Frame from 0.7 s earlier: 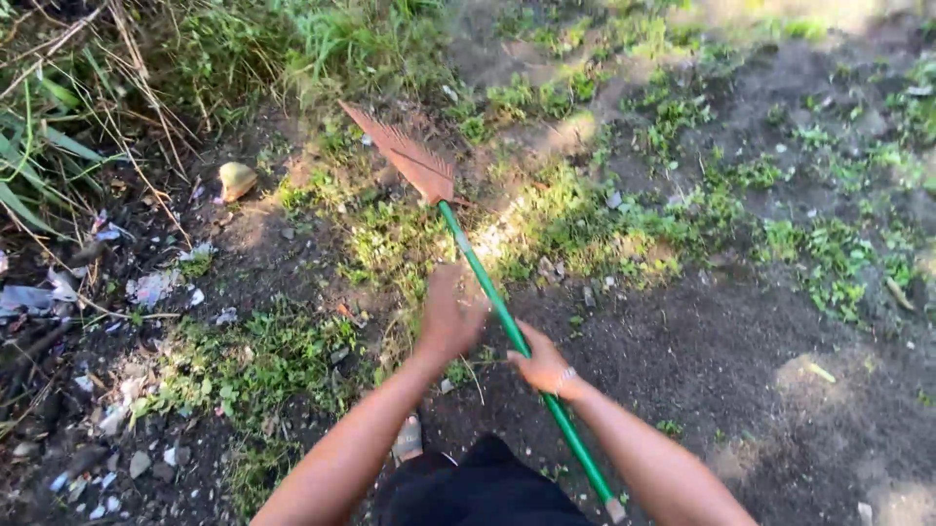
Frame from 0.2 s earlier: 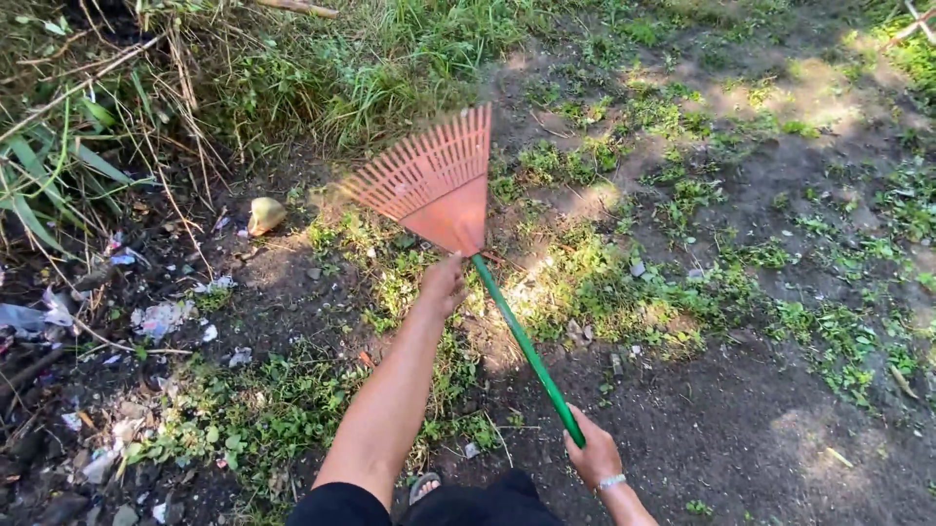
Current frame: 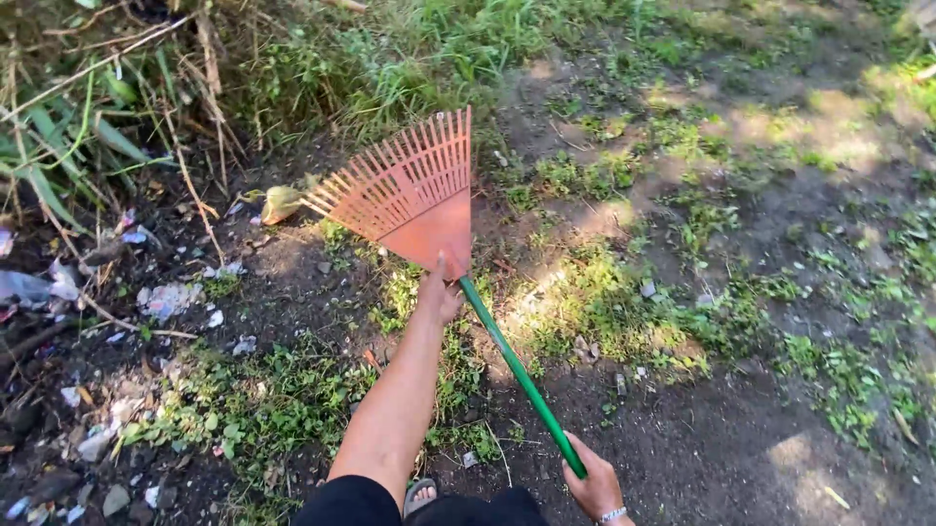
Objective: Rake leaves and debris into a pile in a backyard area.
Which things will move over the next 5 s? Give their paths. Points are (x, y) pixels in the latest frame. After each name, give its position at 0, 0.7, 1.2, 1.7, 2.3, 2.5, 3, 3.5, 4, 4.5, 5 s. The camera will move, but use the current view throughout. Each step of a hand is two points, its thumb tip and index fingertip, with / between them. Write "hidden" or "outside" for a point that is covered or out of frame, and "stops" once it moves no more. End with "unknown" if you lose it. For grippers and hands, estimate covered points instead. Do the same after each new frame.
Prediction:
orange rake with green handle: (478, 307) (569, 359) (565, 369) (578, 402) (603, 458) (584, 459) (661, 455) (608, 421) (540, 477) (307, 351) (374, 417)
tangled clump of weeds: hidden (436, 96) (466, 106) (426, 151) hidden hidden hidden hidden hidden hidden hidden
left hand: (443, 255)/(440, 266) (468, 245)/(465, 230) (463, 184)/(450, 186) (362, 162)/(358, 165) (391, 265)/(384, 262) (384, 243)/(375, 238) (652, 458)/(677, 379) (662, 404)/(648, 401) (537, 506)/(528, 506) (331, 456)/(321, 449) (315, 444)/(301, 443)
right hand: (565, 456)/(569, 425) (556, 355)/(547, 360) (555, 365)/(536, 370) (574, 397)/(556, 404) (591, 459)/(596, 471) (575, 467)/(577, 468) (549, 427)/(555, 424) (566, 441)/(591, 425) (507, 475)/(512, 478) (294, 388)/(292, 378) (361, 432)/(363, 431)

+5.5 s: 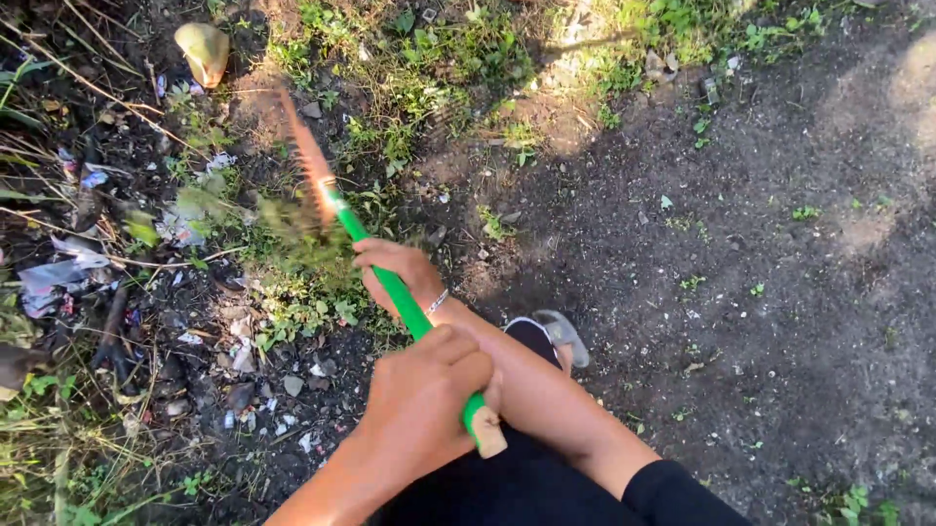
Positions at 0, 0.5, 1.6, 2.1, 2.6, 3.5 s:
orange rake with green handle: (369, 250) (462, 262) (405, 177) (413, 168) (420, 161) (287, 284)
left hand: (496, 395)/(472, 394) (502, 375)/(491, 373) (333, 291)/(347, 299) unknown
right hand: (372, 277)/(365, 267) (443, 272)/(441, 266) (494, 241)/(489, 239) (523, 240)/(520, 245) (501, 192)/(496, 196) (300, 307)/(284, 299)

